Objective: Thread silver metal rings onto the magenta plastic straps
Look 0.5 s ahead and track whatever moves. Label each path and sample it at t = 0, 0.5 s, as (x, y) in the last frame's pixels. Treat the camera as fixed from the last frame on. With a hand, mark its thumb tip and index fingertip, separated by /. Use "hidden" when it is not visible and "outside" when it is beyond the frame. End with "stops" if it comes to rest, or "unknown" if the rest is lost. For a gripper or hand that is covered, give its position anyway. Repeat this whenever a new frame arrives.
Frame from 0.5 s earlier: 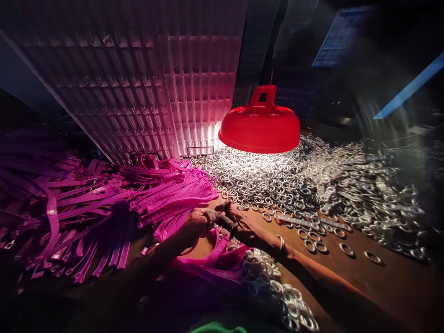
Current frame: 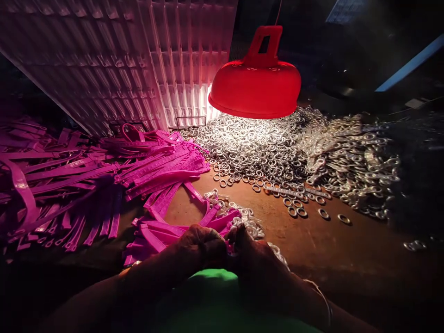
left hand: (230, 241)/(222, 256) (236, 248)/(215, 266)
right hand: (231, 257)/(226, 245) (235, 263)/(232, 270)

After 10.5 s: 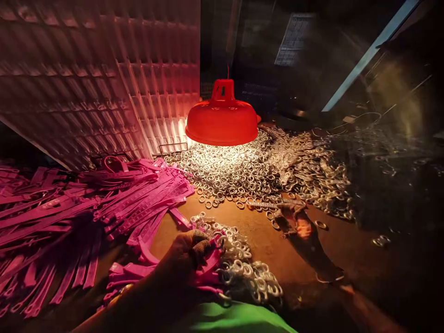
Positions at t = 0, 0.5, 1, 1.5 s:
magenta plastic strap: (151, 258) (145, 260) (140, 283) (144, 295)
silver metal ring: (280, 214) (255, 247) (219, 293) (226, 294)
left hand: (215, 238)/(210, 248) (209, 243)/(202, 256) (219, 278)/(208, 303) (222, 290)/(214, 322)
right hand: (279, 215)/(277, 207) (202, 261)/(199, 249) (223, 308)/(214, 293) (219, 298)/(217, 294)

